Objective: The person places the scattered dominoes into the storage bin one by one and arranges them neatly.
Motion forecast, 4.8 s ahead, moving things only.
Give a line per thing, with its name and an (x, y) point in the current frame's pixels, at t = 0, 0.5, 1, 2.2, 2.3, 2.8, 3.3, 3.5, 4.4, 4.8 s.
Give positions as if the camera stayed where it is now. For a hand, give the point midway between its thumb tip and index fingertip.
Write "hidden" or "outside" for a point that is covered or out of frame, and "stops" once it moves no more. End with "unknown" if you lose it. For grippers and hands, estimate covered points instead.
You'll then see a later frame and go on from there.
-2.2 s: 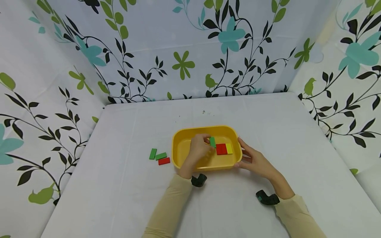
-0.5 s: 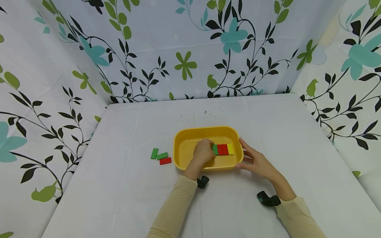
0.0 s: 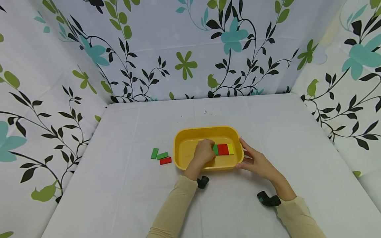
green domino: (155, 153) (155, 153) (155, 153) (155, 153) (155, 153) (155, 153) (155, 154) (154, 153) (155, 135) (186, 135)
left hand: (211, 149) (211, 149) (215, 136) (147, 153) (148, 153) (151, 152) (152, 154) (151, 153) (153, 136) (183, 134)

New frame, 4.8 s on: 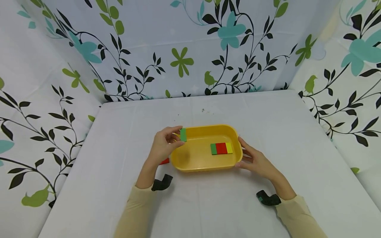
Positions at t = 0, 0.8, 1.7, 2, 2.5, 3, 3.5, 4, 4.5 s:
green domino: (183, 135) (206, 141) (208, 148) stops
left hand: (179, 134) (203, 142) (205, 148) (205, 149) (205, 149) (205, 149) (205, 149) (205, 143) (185, 128)

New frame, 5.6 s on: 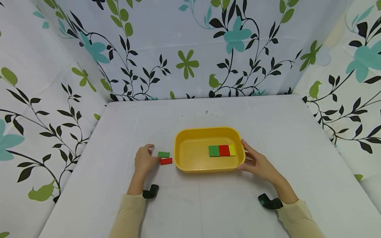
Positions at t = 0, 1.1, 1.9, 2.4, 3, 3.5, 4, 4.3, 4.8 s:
green domino: (164, 154) (161, 153) (157, 144) (170, 133) (197, 137) (201, 141) (206, 148) stops
left hand: (154, 152) (158, 154) (155, 144) (167, 133) (194, 137) (198, 142) (204, 149) stops

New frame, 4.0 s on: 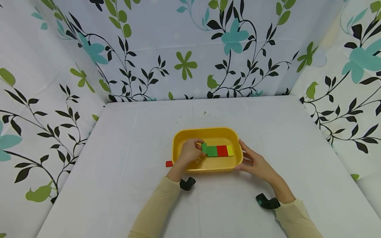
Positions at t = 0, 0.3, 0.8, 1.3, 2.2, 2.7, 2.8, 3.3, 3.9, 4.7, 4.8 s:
red domino: (170, 163) (170, 163) (170, 163) (170, 163) (170, 163) (170, 163) (170, 163) (168, 162) (158, 159) (153, 154) (153, 154)
left hand: (202, 149) (202, 150) (201, 151) (200, 151) (169, 139) (165, 157) (166, 157) (164, 156) (151, 155) (142, 156) (144, 155)

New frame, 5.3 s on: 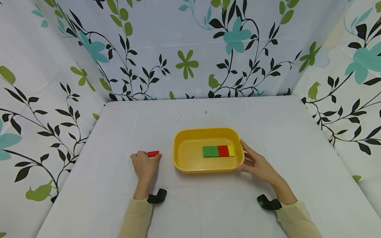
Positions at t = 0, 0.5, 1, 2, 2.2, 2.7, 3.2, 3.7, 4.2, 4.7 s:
red domino: (153, 154) (150, 152) (157, 149) (183, 135) (189, 136) (197, 142) (199, 148) (200, 151) stops
left hand: (150, 155) (147, 153) (154, 149) (181, 135) (187, 136) (194, 142) (196, 148) (197, 150) stops

